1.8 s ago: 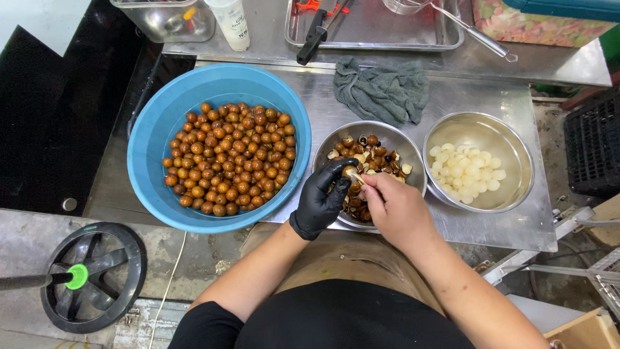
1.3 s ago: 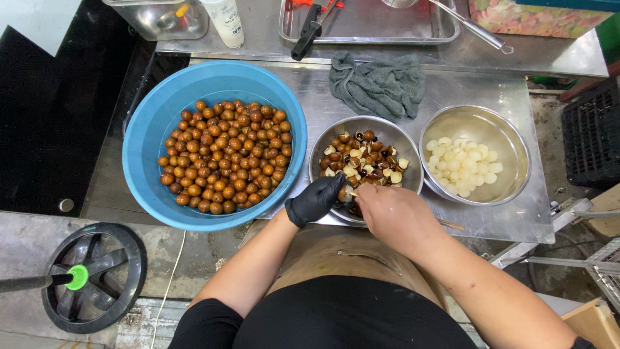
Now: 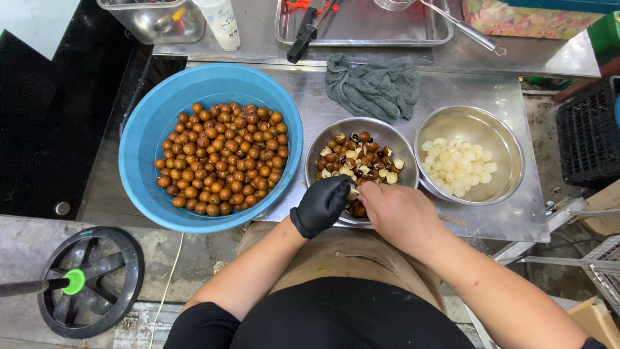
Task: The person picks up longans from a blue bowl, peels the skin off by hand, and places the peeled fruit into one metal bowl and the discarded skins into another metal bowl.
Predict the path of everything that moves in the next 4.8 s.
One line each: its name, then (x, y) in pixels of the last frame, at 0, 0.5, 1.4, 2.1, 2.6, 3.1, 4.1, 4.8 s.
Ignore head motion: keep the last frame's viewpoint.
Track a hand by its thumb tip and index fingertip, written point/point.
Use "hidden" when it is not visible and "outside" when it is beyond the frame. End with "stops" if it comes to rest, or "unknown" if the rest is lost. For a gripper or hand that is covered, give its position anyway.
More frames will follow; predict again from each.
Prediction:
thin metal pitting tool: (356, 192) (356, 195) (375, 174) (378, 180) (348, 176) (432, 169) (448, 192) (454, 201)
longan: (350, 192) (351, 198) (351, 174) (343, 168) (374, 162) (404, 155) hidden hidden
left hand: (349, 188)/(348, 190) (346, 186)/(343, 197) (349, 184)/(355, 162) (340, 173)/(346, 156) (342, 177)/(345, 159) (346, 174)/(351, 155) (246, 144)/(238, 123) (192, 145)/(193, 134)
right hand: (363, 199)/(370, 199) (362, 201)/(361, 210) (363, 178)/(364, 168) (362, 178)/(360, 177) (353, 180)/(346, 165) (409, 159)/(418, 156) (430, 191)/(432, 179) (439, 202)/(438, 190)

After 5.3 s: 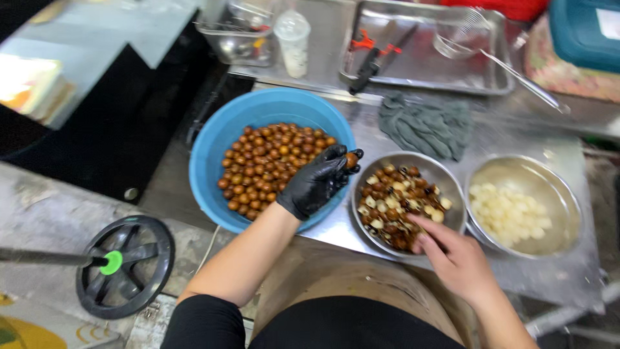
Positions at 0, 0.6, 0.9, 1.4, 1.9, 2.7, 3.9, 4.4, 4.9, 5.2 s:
thin metal pitting tool: (508, 251) (537, 256) (526, 252) (458, 222) (412, 201) (412, 205) (409, 217) stops
longan: (351, 160) (405, 197) (406, 200) (401, 206) (400, 189) (404, 202) (397, 218) (399, 217) (391, 214) (386, 207)
left hand: (342, 162)/(350, 151) (395, 195)/(409, 185) (396, 199)/(404, 190) (396, 204)/(406, 199) (394, 196)/(401, 179) (400, 202)/(407, 193) (393, 205)/(393, 212) (392, 206)/(390, 219) (384, 198)/(395, 215) (383, 196)/(390, 206)
right hand: (424, 240)/(415, 218) (428, 222)/(413, 190) (427, 219)/(410, 191) (431, 205)/(424, 189) (419, 216)/(415, 207) (418, 215)/(420, 212) (412, 226)/(420, 225) (414, 226)/(416, 223) (407, 218)/(399, 229) (412, 216)/(404, 223)

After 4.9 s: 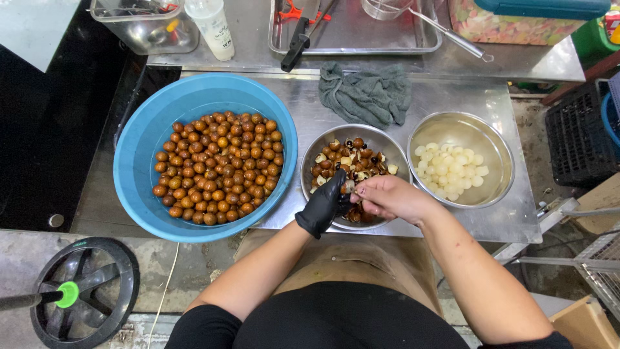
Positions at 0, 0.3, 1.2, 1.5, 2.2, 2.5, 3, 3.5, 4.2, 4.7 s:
thin metal pitting tool: (355, 193) (359, 189) (373, 179) (382, 180) (451, 183) (479, 184) (467, 187) (468, 202) (472, 212) (477, 227)
longan: (348, 186) (341, 181) (343, 163) hidden hidden hidden hidden hidden hidden hidden
longan: hidden hidden hidden hidden hidden hidden hidden hidden (232, 146) (345, 177)
left hand: (338, 172)/(351, 186) (336, 171)/(345, 179) (336, 166)/(342, 158) (350, 189)/(350, 170) (219, 186)/(215, 173) (188, 217)/(171, 177) (218, 134)/(217, 127) (172, 173)/(174, 160) (230, 152)/(237, 133) (334, 175)/(351, 167)
right hand: (360, 190)/(355, 202) (366, 186)/(359, 195) (364, 178)/(361, 180) (366, 180)/(360, 168) (460, 178)/(467, 171) (457, 189)/(467, 177) (449, 194)/(457, 180) (448, 205)/(457, 192) (419, 218)/(407, 203) (375, 203)/(355, 170)

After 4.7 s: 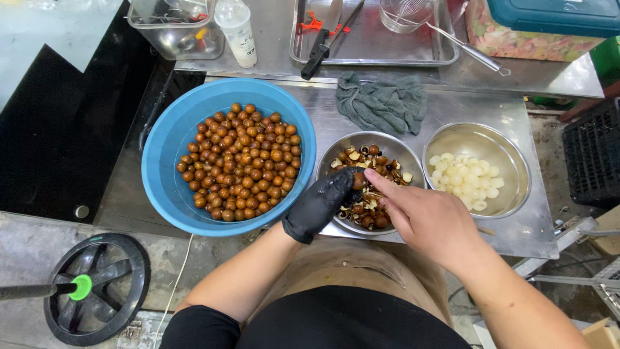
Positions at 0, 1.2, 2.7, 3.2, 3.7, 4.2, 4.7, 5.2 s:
thin metal pitting tool: (486, 232) hidden (362, 194) (363, 192) (366, 198) (365, 207) (372, 193) (367, 192)
longan: (357, 180) (359, 183) (352, 194) (356, 193) (359, 197) (355, 200) (362, 186) (360, 191)
left hand: (347, 178)/(364, 172) (351, 182)/(367, 175) (349, 176)/(363, 186) (349, 188)/(356, 183) (356, 185)/(350, 198) (352, 188)/(358, 191) (360, 186)/(366, 180) (356, 186)/(369, 181)
right hand: (387, 206)/(369, 173) (387, 186)/(382, 172) (369, 204)/(374, 201) (371, 201)/(377, 200) (371, 204)/(375, 203) (370, 203)/(363, 212) (378, 194)/(376, 202) (376, 193)/(368, 202)

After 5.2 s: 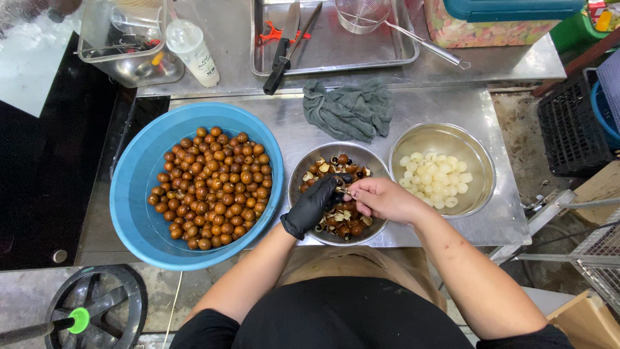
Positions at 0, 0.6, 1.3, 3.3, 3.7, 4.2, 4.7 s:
thin metal pitting tool: (344, 191) (341, 182) (371, 170) hidden hidden hidden hidden
longan: hidden hidden hidden hidden (249, 155) (334, 175) (340, 182)
left hand: (333, 185)/(346, 178) (338, 193)/(339, 164) (337, 184)/(347, 174) (221, 168)/(222, 156) (245, 165)/(253, 147) (324, 180)/(340, 160) (334, 186)/(344, 165)
right hand: (353, 191)/(347, 201) (347, 189)/(342, 178) (358, 177)/(355, 177) (500, 176)/(496, 173) (451, 209)/(429, 198) (368, 201)/(357, 181) (369, 197)/(350, 168)

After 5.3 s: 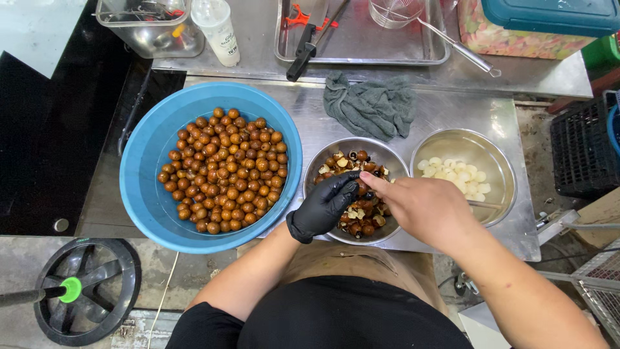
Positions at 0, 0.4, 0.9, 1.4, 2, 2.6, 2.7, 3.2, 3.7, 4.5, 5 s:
thin metal pitting tool: (482, 205) (457, 221) (377, 186) (369, 185) (362, 195) (367, 198) (380, 203) (446, 225) (357, 192) (356, 193) (367, 193)
longan: (361, 183) (362, 189) (353, 175) (355, 173) (353, 191) (360, 199) (353, 202) hidden hidden (342, 191) (347, 179)
left hand: (354, 189)/(364, 174) (358, 198)/(367, 188) (351, 182)/(360, 162) (352, 186)/(361, 164) (348, 183)/(355, 187) (356, 192)/(361, 191) (353, 195)/(364, 190) (343, 191)/(352, 189) (343, 179)/(343, 195) (336, 175)/(348, 182) (345, 178)/(354, 172)
right hand: (386, 202)/(360, 176) (383, 192)/(366, 171) (382, 199)/(379, 186) (375, 194)/(368, 188) (367, 204)/(373, 200) (371, 204)/(379, 204) (369, 206)/(379, 206) (364, 205)/(375, 206) (363, 203)/(367, 203) (361, 193)/(356, 203) (372, 196)/(370, 202)

